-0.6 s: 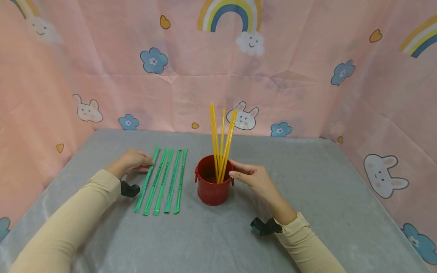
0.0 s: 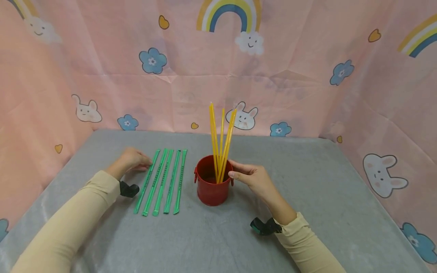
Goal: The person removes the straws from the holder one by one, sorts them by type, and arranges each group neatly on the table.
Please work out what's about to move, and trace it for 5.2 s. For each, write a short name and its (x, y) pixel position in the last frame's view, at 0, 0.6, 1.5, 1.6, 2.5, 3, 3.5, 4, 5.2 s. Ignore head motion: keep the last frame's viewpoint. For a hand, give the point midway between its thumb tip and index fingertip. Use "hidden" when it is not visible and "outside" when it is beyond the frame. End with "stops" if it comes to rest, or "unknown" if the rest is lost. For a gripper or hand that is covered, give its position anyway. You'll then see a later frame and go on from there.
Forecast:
left hand: (159, 161) (165, 144) (199, 147) (202, 147) (215, 158) stops

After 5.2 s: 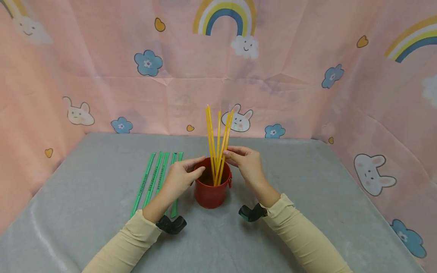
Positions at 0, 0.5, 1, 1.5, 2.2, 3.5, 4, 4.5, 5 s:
yellow wrapped straw: (226, 148) (230, 144) (234, 141) (235, 138) (242, 134) (268, 135) (257, 163) (251, 178) (247, 182)
right hand: (231, 149) (234, 145) (238, 141) (240, 139) (247, 133) (275, 129) (264, 148) (255, 162) (251, 169)

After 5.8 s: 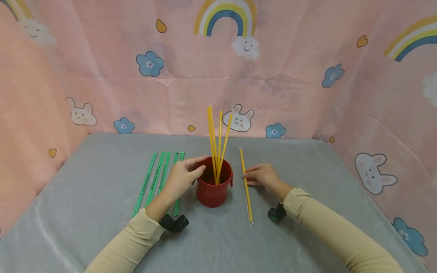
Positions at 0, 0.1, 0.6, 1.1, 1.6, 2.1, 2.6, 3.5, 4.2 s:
right hand: (250, 173) (249, 173) (248, 175) (250, 173) (246, 157) (239, 148) (233, 146) (230, 146) (235, 142)

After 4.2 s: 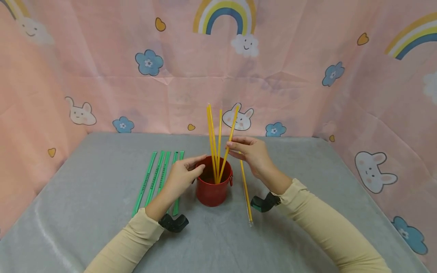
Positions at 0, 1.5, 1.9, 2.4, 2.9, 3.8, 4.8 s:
yellow wrapped straw: (229, 145) (260, 122) (263, 131) (263, 152) (265, 163) (260, 178) (256, 183)
right hand: (234, 141) (267, 112) (270, 120) (269, 136) (270, 146) (261, 161) (257, 168)

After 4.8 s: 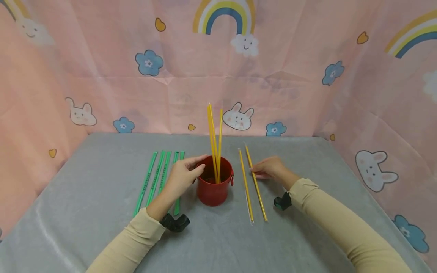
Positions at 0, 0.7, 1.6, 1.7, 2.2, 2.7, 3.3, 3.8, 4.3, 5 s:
right hand: (257, 168) (257, 170) (257, 172) (257, 173) (259, 168) (254, 162) (243, 153) (238, 147) (236, 147) (233, 144)

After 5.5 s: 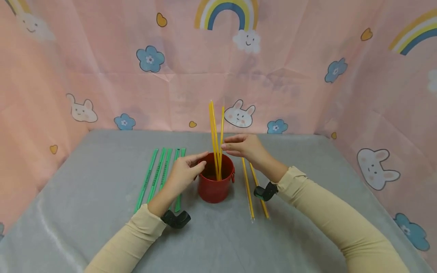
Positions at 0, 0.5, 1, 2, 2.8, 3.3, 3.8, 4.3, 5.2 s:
yellow wrapped straw: (222, 143) (221, 143) (221, 143) (225, 140) (229, 136) (227, 138) (228, 136) stops
right hand: (228, 143) (228, 143) (227, 145) (230, 140) (234, 134) (233, 135) (234, 134) (237, 133) (237, 128)

